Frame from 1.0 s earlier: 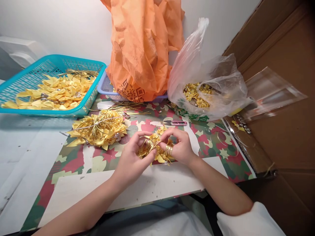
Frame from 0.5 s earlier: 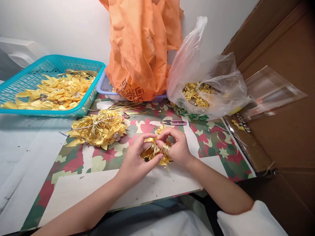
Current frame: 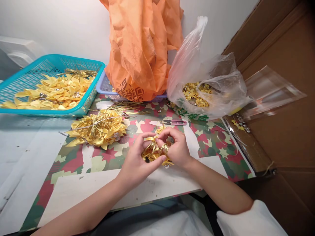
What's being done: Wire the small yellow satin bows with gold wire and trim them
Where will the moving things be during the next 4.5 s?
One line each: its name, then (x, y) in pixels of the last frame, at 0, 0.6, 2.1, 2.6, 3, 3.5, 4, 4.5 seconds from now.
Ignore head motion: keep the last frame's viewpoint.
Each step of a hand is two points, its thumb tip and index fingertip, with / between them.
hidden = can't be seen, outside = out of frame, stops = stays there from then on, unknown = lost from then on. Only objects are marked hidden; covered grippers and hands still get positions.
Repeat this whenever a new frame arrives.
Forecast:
small bunch of yellow satin bows with gold loops: (156, 151) (156, 150) (148, 142) (155, 149) (156, 158) (163, 147) (168, 140) (172, 135)
left hand: (165, 155)/(156, 138) (163, 152)/(156, 137) (151, 140)/(141, 130) (155, 151)/(157, 132) (154, 170)/(163, 131) (154, 144)/(155, 140) (151, 139)/(148, 139) (146, 137)/(144, 145)
right hand: (158, 140)/(159, 141) (158, 139)/(159, 141) (173, 125)/(174, 128) (163, 147)/(150, 136) (155, 151)/(149, 148) (160, 140)/(162, 140) (171, 130)/(171, 130) (175, 125)/(176, 126)

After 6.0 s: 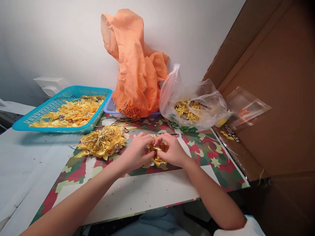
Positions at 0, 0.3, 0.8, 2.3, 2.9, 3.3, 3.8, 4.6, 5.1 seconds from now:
small bunch of yellow satin bows with gold loops: (157, 153) (153, 155) (151, 154) (150, 156) (153, 158) (152, 162) (147, 147) (138, 145) (141, 146)
left hand: (153, 151)/(154, 153) (151, 150)/(150, 152) (152, 150)/(154, 141) (151, 156)/(149, 148) (155, 157)/(150, 165) (149, 162)/(159, 161) (146, 148)/(153, 144) (148, 149)/(148, 153) (148, 151)/(153, 151)
right hand: (160, 151)/(158, 148) (159, 152)/(156, 144) (154, 153)/(148, 140) (154, 151)/(151, 149) (155, 153)/(155, 146) (193, 116)/(191, 115) (193, 114)/(191, 113) (146, 145)/(148, 150) (160, 143)/(157, 138)

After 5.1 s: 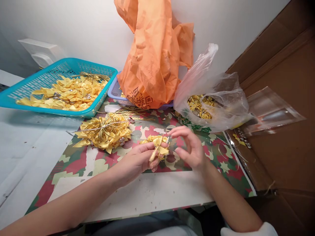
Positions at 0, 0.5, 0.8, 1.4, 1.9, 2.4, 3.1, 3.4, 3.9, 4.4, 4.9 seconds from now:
pink thread snips: (180, 131) (178, 131) (179, 143) (173, 147) (172, 148) (180, 144) (169, 146) (170, 147) (168, 146) (178, 151) (171, 147)
left hand: (161, 151)/(164, 150) (162, 148)/(159, 151) (163, 149)/(158, 155) (163, 149)/(155, 157) (162, 151)/(158, 158) (163, 150)/(156, 157) (162, 153)/(156, 158) (163, 153)/(155, 158) (163, 152)/(156, 157) (163, 151)/(166, 152) (166, 155)/(159, 134)
right hand: (175, 144)/(172, 137) (181, 133)/(180, 132) (182, 147)/(179, 143) (175, 151)/(173, 145) (174, 153)/(172, 146) (182, 147)/(178, 146) (173, 146)/(171, 149) (173, 146)/(171, 149) (172, 144)/(171, 150) (166, 148)/(164, 149) (167, 147)/(161, 146)

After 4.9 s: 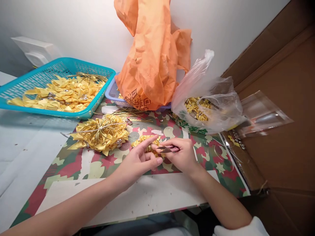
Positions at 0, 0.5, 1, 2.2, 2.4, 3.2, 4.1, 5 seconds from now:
small bunch of yellow satin bows with gold loops: (147, 144) (157, 148) (156, 147) (144, 140) (142, 140) (144, 139) (141, 137) (140, 137)
pink thread snips: (168, 149) (195, 123) (218, 101) (195, 146) (193, 145) (193, 136) (171, 150) (169, 150)
left hand: (164, 157)/(157, 136) (159, 149)/(158, 136) (154, 148)/(154, 137) (160, 148)/(156, 140) (159, 149)/(156, 140) (162, 153)/(161, 147) (161, 154)/(161, 145) (159, 155)/(160, 146)
right hand: (165, 149)/(159, 148) (181, 124)/(188, 125) (198, 107)/(208, 109) (166, 150)/(182, 155) (165, 151)/(180, 156) (171, 137)/(181, 144) (165, 154)/(174, 150) (166, 153)/(174, 150)

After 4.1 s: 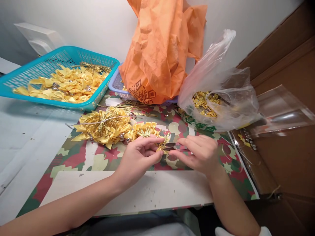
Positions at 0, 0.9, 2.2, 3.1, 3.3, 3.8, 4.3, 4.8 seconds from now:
small bunch of yellow satin bows with gold loops: (145, 132) (143, 132) (150, 144) (151, 138) (150, 139) (148, 135) (146, 133) (144, 132)
pink thread snips: (176, 147) (174, 147) hidden (210, 129) (203, 130) (205, 125) (207, 133) (191, 146)
yellow satin bow with gold loop: hidden hidden hidden (168, 154) (167, 153) (166, 148) (165, 146) (165, 145)
left hand: (165, 151)/(166, 141) (164, 152)/(165, 142) (162, 142)/(159, 136) (168, 146)/(168, 139) (168, 149)/(165, 139) (167, 151)/(162, 138) (167, 150)/(162, 139) (167, 150)/(160, 142)

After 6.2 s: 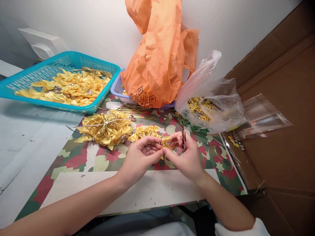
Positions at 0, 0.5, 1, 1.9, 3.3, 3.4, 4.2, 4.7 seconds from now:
small bunch of yellow satin bows with gold loops: (145, 134) (147, 139) (157, 146) (157, 145) (158, 143) (158, 143) (157, 144) (159, 149)
pink thread snips: (184, 140) (203, 132) (174, 148) (224, 103) (206, 128) (206, 127) (188, 146) (185, 135)
yellow satin bow with gold loop: hidden hidden hidden (185, 114) (164, 140) (164, 141) hidden hidden
left hand: (166, 150)/(162, 143) (164, 144)/(159, 139) (165, 142)/(158, 135) (164, 144)/(164, 138) (165, 144)/(165, 134) (166, 145)/(165, 134) (167, 148)/(163, 132) (166, 146)/(160, 132)
right hand: (164, 149)/(179, 147) (181, 138)/(194, 142) (165, 153)/(178, 158) (197, 106)/(212, 114) (177, 132)/(192, 140) (179, 129)/(193, 138) (170, 149)/(186, 153) (181, 138)/(186, 142)

